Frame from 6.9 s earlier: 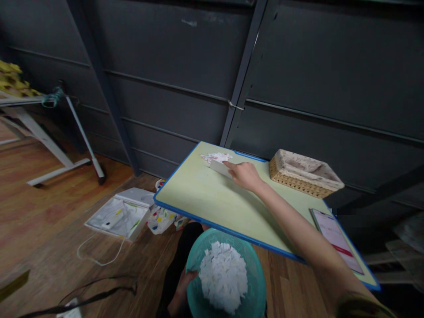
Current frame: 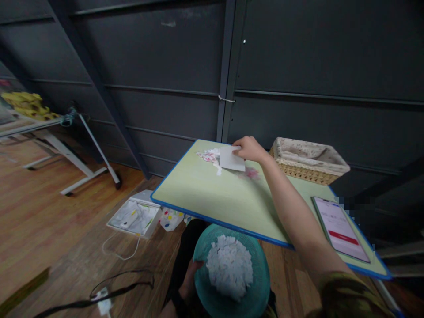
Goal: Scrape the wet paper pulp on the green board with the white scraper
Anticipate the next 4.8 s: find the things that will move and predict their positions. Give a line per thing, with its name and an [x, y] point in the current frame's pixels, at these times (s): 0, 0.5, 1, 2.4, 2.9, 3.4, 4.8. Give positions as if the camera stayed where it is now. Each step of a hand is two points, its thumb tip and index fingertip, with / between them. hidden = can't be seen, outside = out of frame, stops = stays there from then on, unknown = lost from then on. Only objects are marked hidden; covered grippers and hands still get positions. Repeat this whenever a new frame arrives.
white plastic scraper: [232, 159] [231, 157] [229, 160] [230, 158] [229, 158] [227, 165] [228, 173]
teal plastic basket of paper pulp: hidden hidden [231, 271] [231, 271] [231, 271] hidden [207, 256]
right hand: [235, 152]/[231, 149] [236, 152]/[230, 149] [235, 153]/[229, 150] [234, 152]/[228, 149] [234, 153]/[228, 149] [234, 164]/[229, 158] [241, 167]/[236, 164]

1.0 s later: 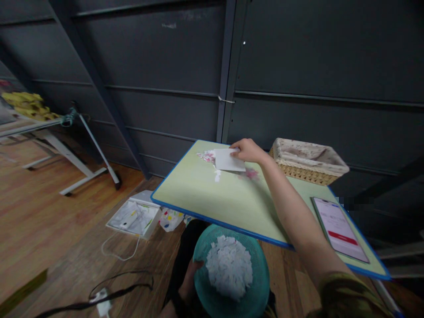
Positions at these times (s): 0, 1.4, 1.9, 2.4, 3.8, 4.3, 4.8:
white plastic scraper: [229, 160] [230, 159] [229, 158] [227, 165] [228, 173] [231, 177] [228, 179]
teal plastic basket of paper pulp: [231, 271] [231, 271] [231, 271] hidden [207, 256] [205, 253] [205, 251]
left hand: [209, 251]/[216, 247] [211, 256]/[218, 250] [204, 261]/[209, 252] unknown
right hand: [235, 153]/[229, 150] [234, 153]/[228, 149] [234, 153]/[228, 150] [234, 164]/[229, 158] [241, 167]/[236, 164] [242, 169]/[236, 165] [239, 171]/[234, 168]

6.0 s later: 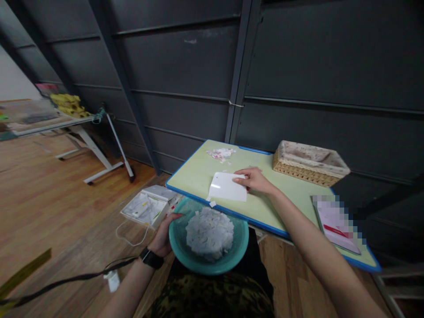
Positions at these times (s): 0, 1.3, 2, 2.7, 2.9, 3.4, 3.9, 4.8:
white plastic scraper: [228, 186] [243, 171] [240, 173] [223, 194] [223, 187] [237, 162] [235, 164] [234, 168]
right hand: [234, 181]/[232, 180] [252, 164]/[249, 163] [248, 166]/[245, 166] [229, 188]/[230, 187] [232, 180]/[229, 179] [245, 164]/[245, 160] [243, 166]/[242, 161] [244, 167]/[242, 165]

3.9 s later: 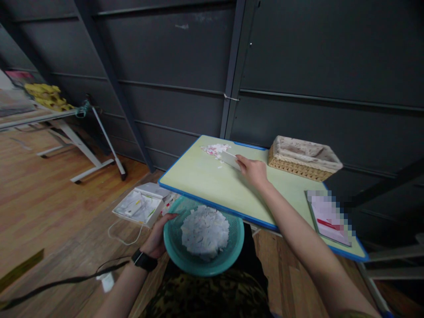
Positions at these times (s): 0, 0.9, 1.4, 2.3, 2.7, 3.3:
white plastic scraper: [231, 160] [230, 164] [218, 178] [332, 235] [326, 228] [243, 189]
teal plastic basket of paper pulp: [203, 237] [202, 234] [201, 230] [199, 232] [200, 233] [199, 229]
right hand: [239, 162]/[237, 157] [240, 163]/[238, 161] [230, 177]/[224, 174] [346, 246]/[354, 231] [338, 242]/[341, 230] [252, 196]/[249, 188]

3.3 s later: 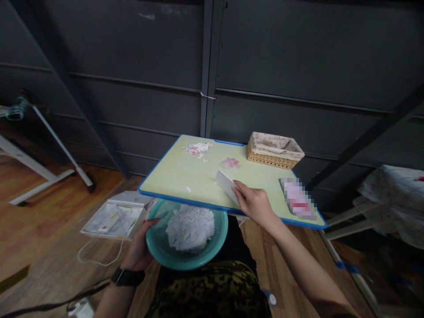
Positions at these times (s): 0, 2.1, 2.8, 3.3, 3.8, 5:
white plastic scraper: [227, 185] [217, 147] [214, 148] [211, 150] stops
teal plastic basket of paper pulp: [187, 232] [196, 242] stops
left hand: [162, 223]/[165, 218] [169, 228]/[169, 231] [169, 231]/[172, 230] stops
right hand: [236, 191]/[232, 184] [220, 141]/[219, 142] [217, 142]/[217, 143] stops

